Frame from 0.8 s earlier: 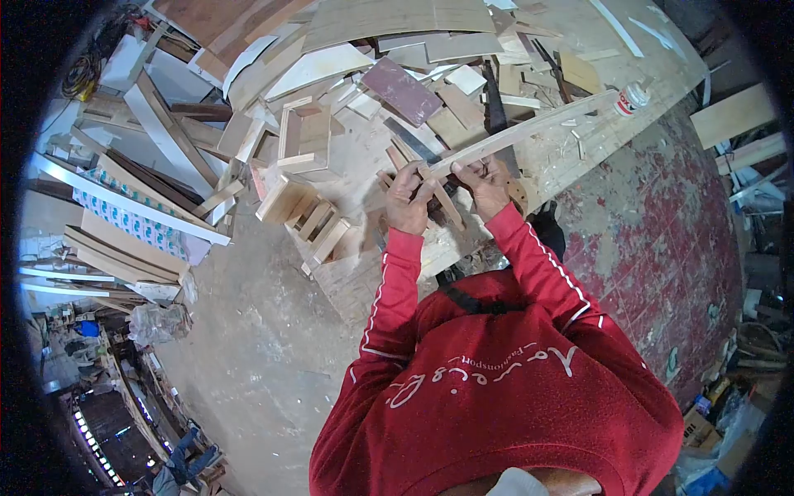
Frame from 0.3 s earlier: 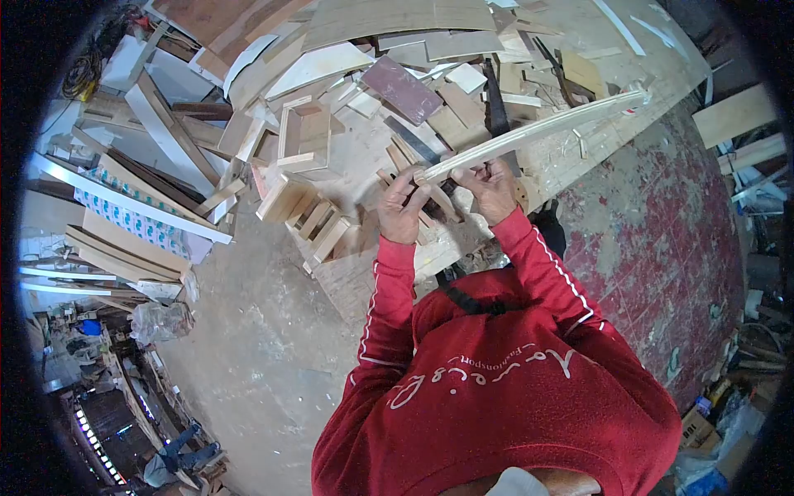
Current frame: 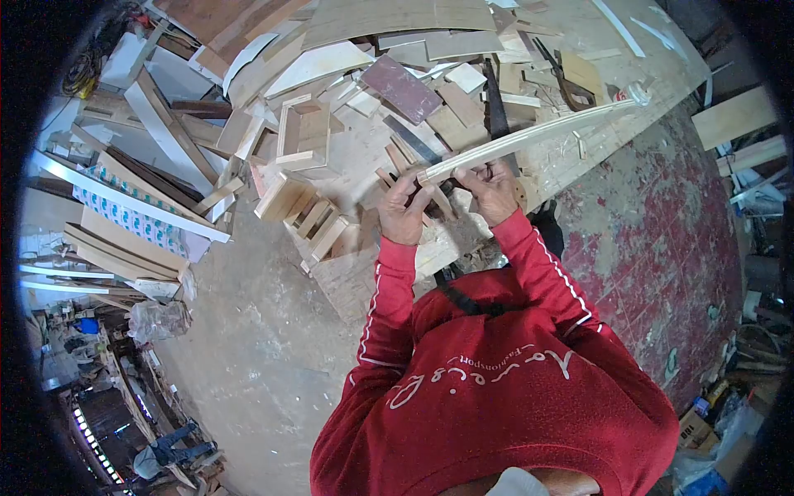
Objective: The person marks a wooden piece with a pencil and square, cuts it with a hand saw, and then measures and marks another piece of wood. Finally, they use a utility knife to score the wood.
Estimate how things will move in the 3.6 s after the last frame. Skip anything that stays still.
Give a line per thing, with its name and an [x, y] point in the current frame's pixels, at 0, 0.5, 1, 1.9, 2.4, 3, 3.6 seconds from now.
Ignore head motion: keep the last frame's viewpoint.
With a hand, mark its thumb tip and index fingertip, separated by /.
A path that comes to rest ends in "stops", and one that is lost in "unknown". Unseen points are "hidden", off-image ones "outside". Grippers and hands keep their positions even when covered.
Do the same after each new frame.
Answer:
long plywood strip: [533, 134] [525, 133] [504, 132] [470, 134] [475, 135] stops
dark pencil: [411, 198] [410, 199] [410, 199] [406, 206] [408, 203] [399, 207] [368, 214]
left hand: [429, 190]/[426, 168] [429, 187]/[425, 171] [426, 188]/[427, 179] [417, 195]/[417, 194] [424, 192]/[424, 193] [409, 198]/[411, 199] [375, 205]/[377, 201]
right hand: [457, 174]/[462, 154] [455, 174]/[459, 158] [446, 174]/[454, 169] [445, 172]/[444, 171] [442, 173]/[447, 176] [448, 170]/[455, 175] [451, 159]/[452, 165]

